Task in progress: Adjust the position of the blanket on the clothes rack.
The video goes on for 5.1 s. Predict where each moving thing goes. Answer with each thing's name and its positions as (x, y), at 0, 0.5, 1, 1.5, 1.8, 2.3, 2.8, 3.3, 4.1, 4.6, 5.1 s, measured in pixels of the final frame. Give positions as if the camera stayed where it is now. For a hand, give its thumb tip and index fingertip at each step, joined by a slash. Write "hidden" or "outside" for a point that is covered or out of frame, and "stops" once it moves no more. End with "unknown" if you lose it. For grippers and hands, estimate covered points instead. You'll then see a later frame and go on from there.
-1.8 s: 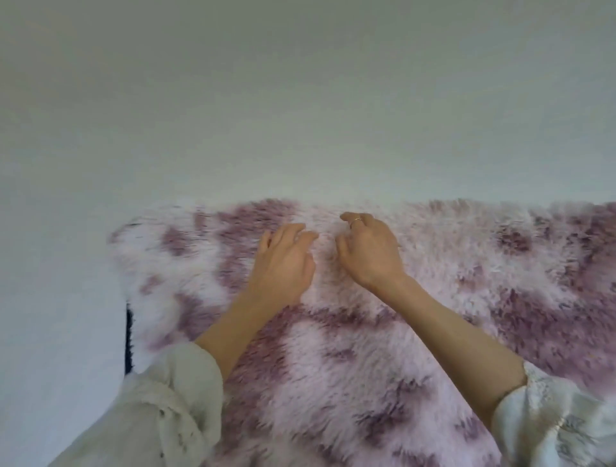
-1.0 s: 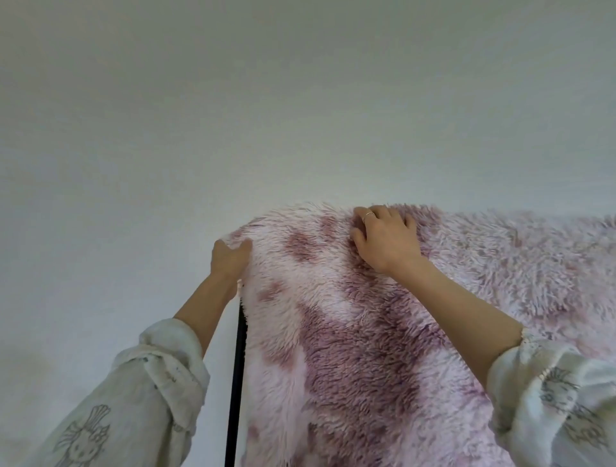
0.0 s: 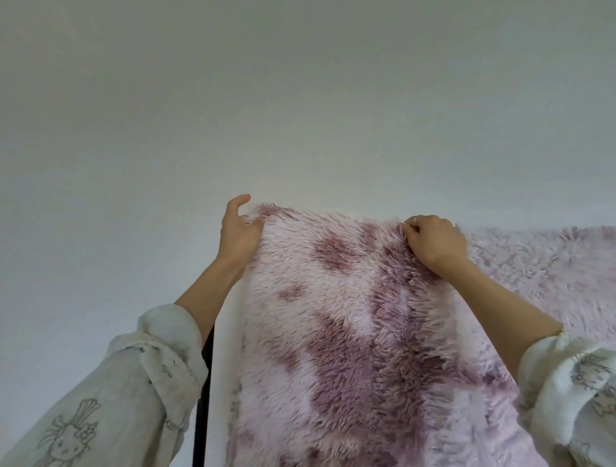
fluffy pink and purple blanket: (424, 356) (452, 350) (518, 378) (561, 362) (588, 355) outside outside outside (580, 443) (567, 432) (517, 401)
left hand: (261, 217)/(249, 194) (285, 226)/(295, 212) (346, 245)/(339, 236) (609, 250)/(571, 239) outside/(607, 242) outside outside outside (443, 282)/(439, 242) (419, 254)/(407, 231) (389, 247)/(377, 231)
right hand: (405, 220)/(411, 238) (429, 219)/(433, 238) (472, 230)/(483, 253) outside outside outside outside outside (561, 314)/(551, 277) (522, 277)/(509, 247) (502, 253)/(497, 236)

